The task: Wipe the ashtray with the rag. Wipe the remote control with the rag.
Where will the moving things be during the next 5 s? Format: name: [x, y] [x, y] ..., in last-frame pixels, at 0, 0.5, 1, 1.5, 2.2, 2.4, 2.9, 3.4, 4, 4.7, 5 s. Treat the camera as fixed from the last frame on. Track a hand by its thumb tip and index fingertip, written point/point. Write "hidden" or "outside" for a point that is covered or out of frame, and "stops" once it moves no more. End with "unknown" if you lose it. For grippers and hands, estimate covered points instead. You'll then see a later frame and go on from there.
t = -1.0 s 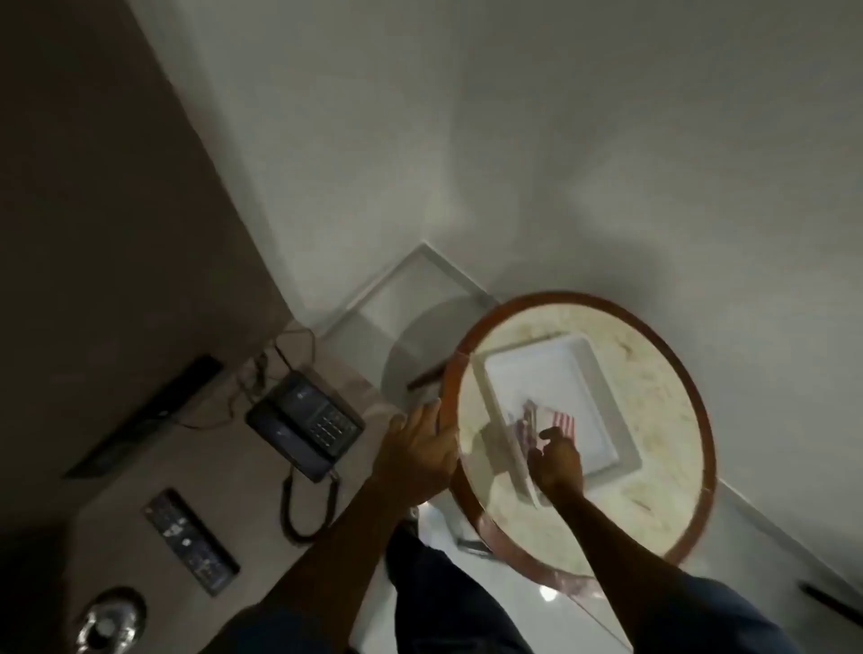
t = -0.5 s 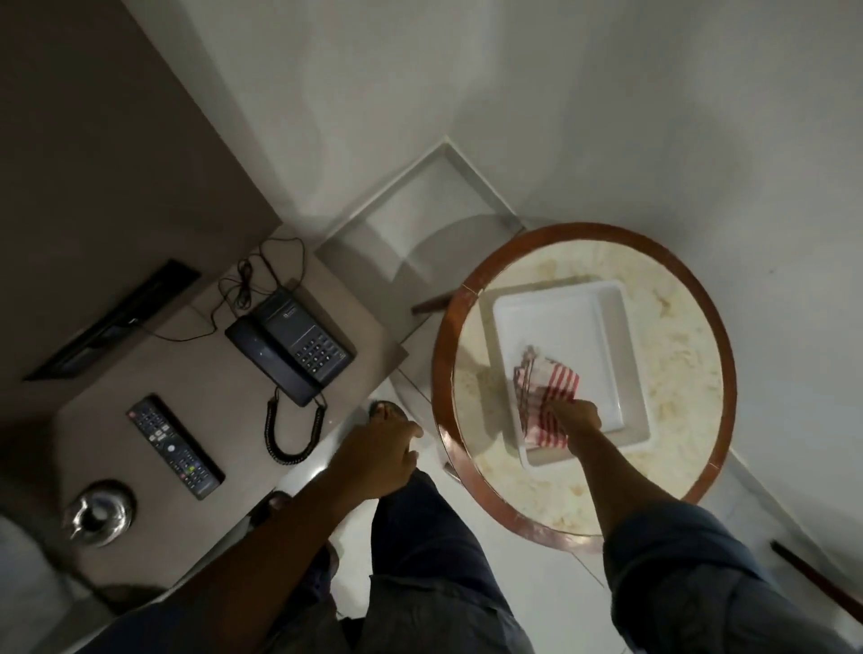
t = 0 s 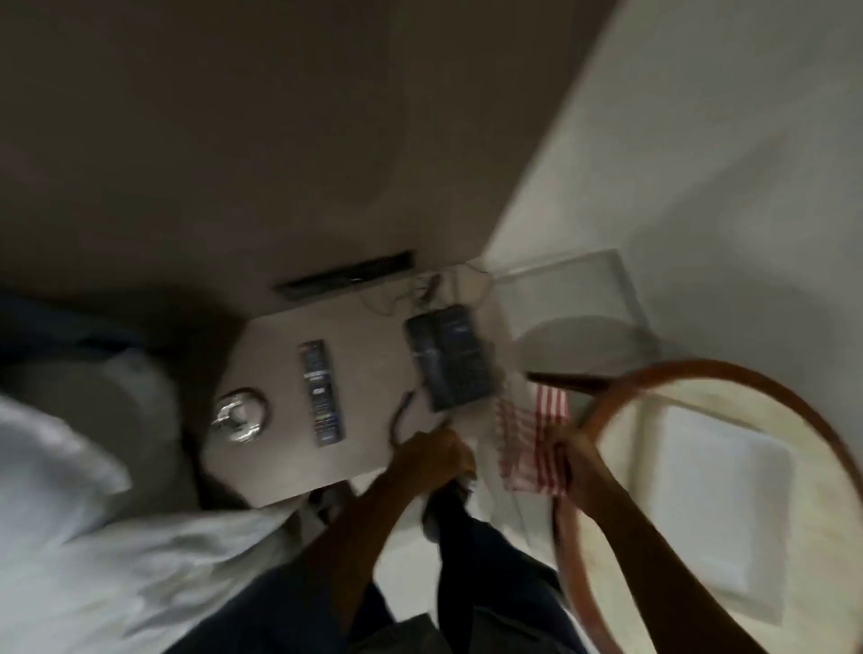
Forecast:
red and white striped rag: [531, 437] [314, 448] [297, 429] [277, 415] [281, 439] [281, 440] [326, 420] [374, 419] [351, 335] [316, 426] [384, 424]
round metal ashtray: [240, 414] [240, 414] [248, 409] [266, 433] [271, 440] [262, 431] [244, 412] [252, 407] stops
black remote control: [321, 392] [321, 392] [321, 392] [321, 392] [321, 392] [321, 392] [321, 392] [321, 392] [341, 382] [307, 381] [325, 383]
left hand: [464, 451]/[455, 452] [228, 440]/[217, 445] [238, 413]/[225, 415] [243, 435]/[249, 430] [246, 442]/[255, 438] [238, 437]/[245, 434] [223, 418]/[224, 416] [223, 417]/[211, 415] [346, 423]/[332, 401] [290, 395]/[326, 390] [317, 393]/[326, 393]
right hand: [543, 444]/[521, 433] [305, 444]/[303, 422] [300, 424]/[299, 405] [294, 427]/[280, 396] [304, 469]/[282, 435] [294, 471]/[279, 435] [337, 425]/[329, 401] [384, 411]/[378, 399] [366, 345]/[358, 321] [334, 438]/[318, 413] [401, 425]/[390, 415]

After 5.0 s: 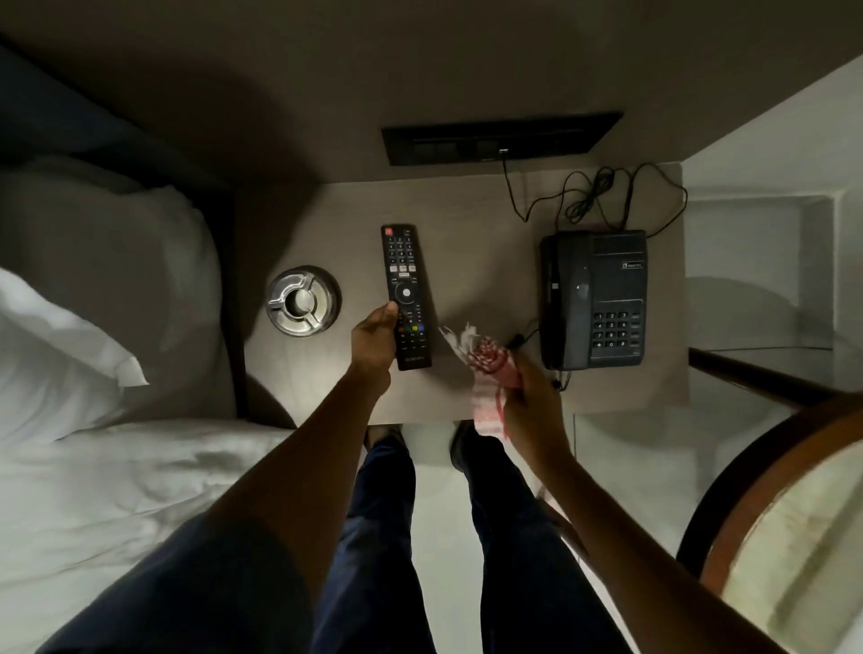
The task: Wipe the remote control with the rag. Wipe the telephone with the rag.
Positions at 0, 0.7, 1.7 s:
red and white striped rag: [487, 375] [618, 217] [718, 448]
left hand: [397, 308]/[407, 310] [499, 319]/[504, 283] [628, 398]/[656, 343]
right hand: [512, 383]/[497, 364] [634, 248]/[642, 211] [742, 448]/[745, 430]

